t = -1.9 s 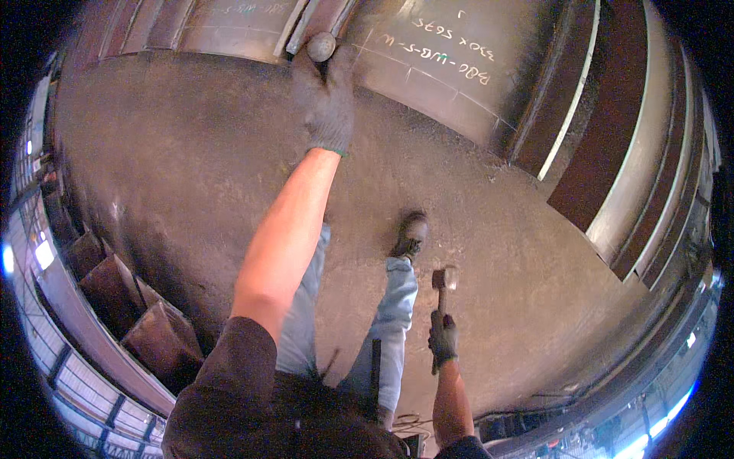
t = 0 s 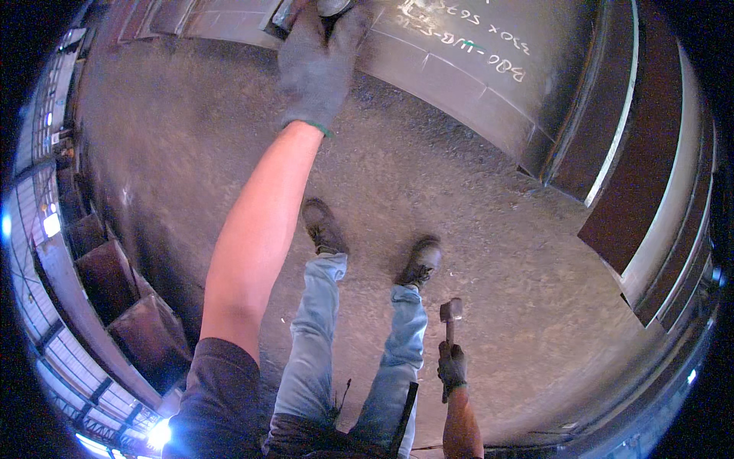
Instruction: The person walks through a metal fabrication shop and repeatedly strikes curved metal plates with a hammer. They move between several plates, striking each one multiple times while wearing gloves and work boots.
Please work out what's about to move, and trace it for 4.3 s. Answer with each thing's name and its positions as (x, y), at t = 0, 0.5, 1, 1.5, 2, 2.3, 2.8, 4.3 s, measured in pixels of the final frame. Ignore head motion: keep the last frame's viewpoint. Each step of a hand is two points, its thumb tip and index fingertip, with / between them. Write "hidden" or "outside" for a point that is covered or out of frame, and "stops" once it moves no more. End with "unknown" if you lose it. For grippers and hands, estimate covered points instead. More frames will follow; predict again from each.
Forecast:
short-handled sledge hammer: (450, 333) (445, 319) (452, 329) (646, 88) (477, 271) (449, 363) (447, 363) (434, 339)
round-headed steel punch: (333, 7) (332, 7) (350, 10) (377, 16) (374, 59) (345, 222) (338, 184) (315, 1)
left hand: (352, 11)/outside (359, 7)/outside (370, 10)/outside (390, 31)/(355, 9) (395, 71)/(365, 41) (359, 226)/(349, 209) (355, 191)/(348, 182) (345, 4)/outside
right hand: (443, 343)/(444, 354) (437, 329)/(440, 340) (441, 336)/(445, 347) (532, 167)/(505, 150) (456, 296)/(462, 308) (441, 366)/(437, 378) (438, 368)/(438, 379) (427, 347)/(426, 356)

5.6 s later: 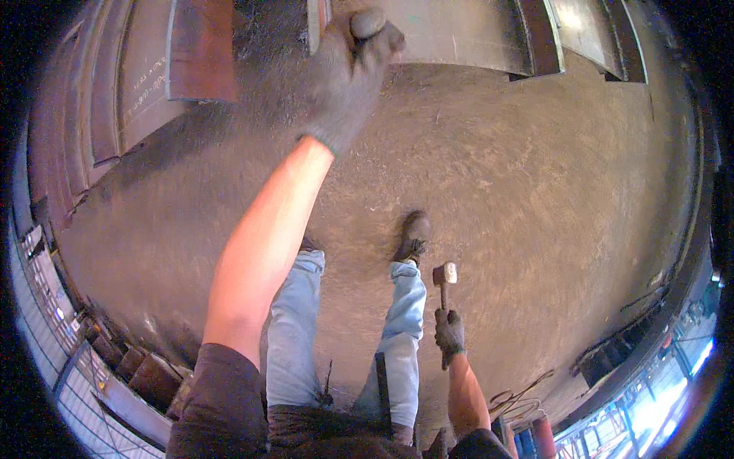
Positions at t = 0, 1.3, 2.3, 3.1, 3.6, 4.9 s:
short-handled sledge hammer: (444, 298) (454, 305) (583, 107) (474, 303) (453, 318) (456, 313)
round-headed steel punch: (366, 25) (371, 20) (407, 20) (366, 9) (417, 16) (426, 17)
left hand: (393, 33)/(386, 25) (398, 10)/(392, 14) (423, 36)/(405, 18) (387, 17)/(374, 17) (444, 9)/(438, 4) (455, 11)/(445, 2)
right hand: (438, 309)/(441, 320) (448, 315)/(451, 324) (536, 165)/(527, 166) (468, 311)/(467, 325) (448, 325)/(446, 336) (448, 322)/(448, 332)

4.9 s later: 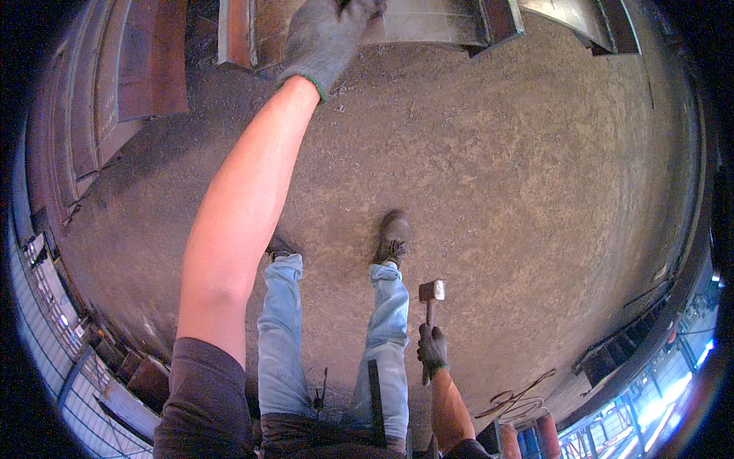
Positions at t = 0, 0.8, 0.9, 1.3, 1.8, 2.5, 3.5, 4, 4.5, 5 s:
short-handled sledge hammer: (430, 316) (439, 291) (464, 237) (437, 64) (438, 297) (421, 317) (424, 316) (441, 274) (497, 101) (434, 348)
round-headed steel punch: (343, 3) (376, 4) (377, 6) (375, 32) (337, 1) hidden outside outside (442, 4) outside
left hand: outside (392, 17)/outside (392, 20)/(373, 0) (398, 23)/(382, 9) (360, 9)/(356, 9) outside outside (451, 15)/outside (458, 18)/(440, 0) outside
right hand: (422, 325)/(423, 335) (430, 303)/(434, 313) (450, 264)/(452, 272) (445, 100)/(462, 110) (429, 308)/(432, 322) (416, 323)/(412, 335) (416, 323)/(414, 335) (436, 293)/(437, 301) (484, 130)/(497, 148) (427, 352)/(423, 367)

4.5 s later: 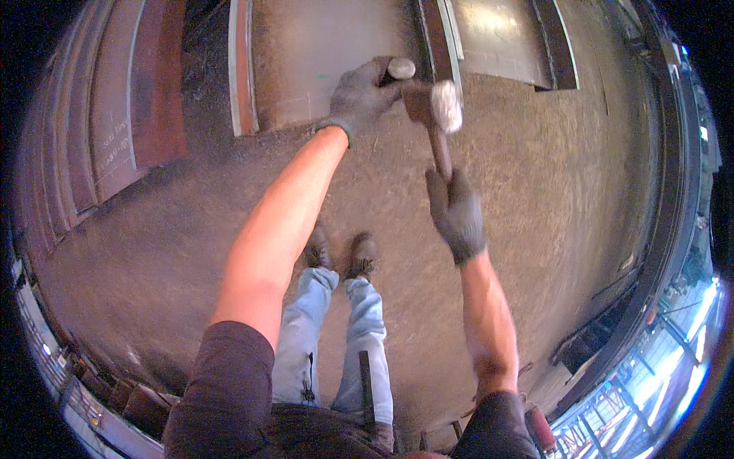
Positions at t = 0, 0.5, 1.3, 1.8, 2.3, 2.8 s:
short-handled sledge hammer: (439, 149) (404, 344) (469, 279) (460, 303) (464, 302) (455, 297)
round-headed steel punch: (399, 70) (365, 55) (454, 49) (454, 26) (459, 34) (455, 35)
left hand: (411, 84)/(398, 65) (383, 63)/(369, 54) (454, 40)/(443, 39) (466, 30)/(459, 35) (478, 32)/(474, 33) (474, 32)/(468, 25)
right hand: (428, 174)/(439, 185) (399, 348)/(397, 361) (463, 286)/(461, 299) (455, 308)/(455, 318) (459, 308)/(460, 317) (451, 304)/(451, 312)

